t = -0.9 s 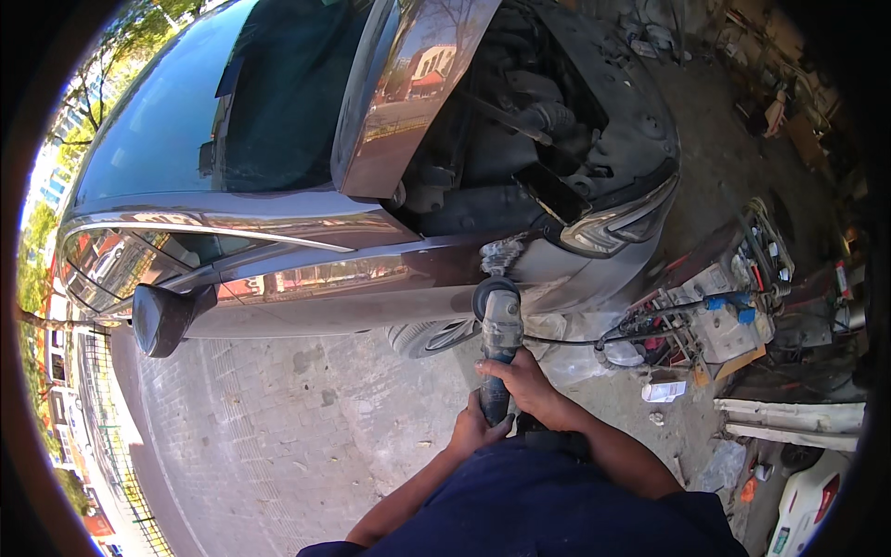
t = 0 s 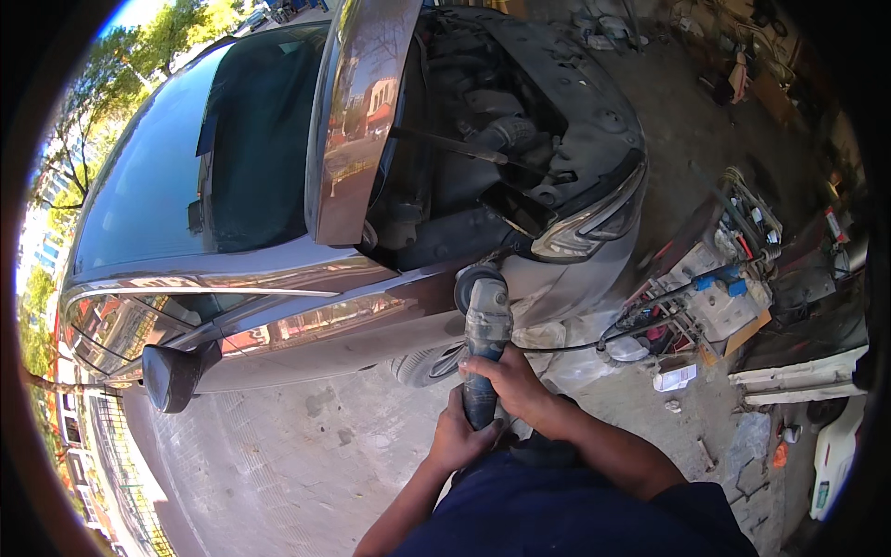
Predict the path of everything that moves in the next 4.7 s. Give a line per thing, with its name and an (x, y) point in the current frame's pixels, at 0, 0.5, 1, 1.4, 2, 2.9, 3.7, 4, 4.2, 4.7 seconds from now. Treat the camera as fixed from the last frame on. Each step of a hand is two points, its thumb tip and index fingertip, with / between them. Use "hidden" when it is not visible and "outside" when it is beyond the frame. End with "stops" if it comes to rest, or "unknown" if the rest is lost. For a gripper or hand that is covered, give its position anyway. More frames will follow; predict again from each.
gray angle grinder: (486, 331) (467, 304) (435, 362) (434, 397) (439, 401) (476, 316) (470, 308) stops
black smartphone: (517, 209) (517, 209) (514, 210) (463, 203) (434, 203) stops
left hand: (496, 421)/(469, 393) (469, 380)/(441, 355) (492, 410)/(464, 407) (483, 439)/(452, 440) (483, 445)/(451, 446) (462, 374)/(446, 345) (435, 354)/(428, 327) stops
right hand: (465, 363)/(466, 355) (452, 336)/(446, 333) (512, 238)/(520, 195) (478, 224)/(470, 178) (455, 228)/(430, 178) (477, 338)/(469, 318) (471, 330)/(460, 312) (476, 326)/(464, 310) (469, 333)/(459, 316) (474, 330)/(465, 311)

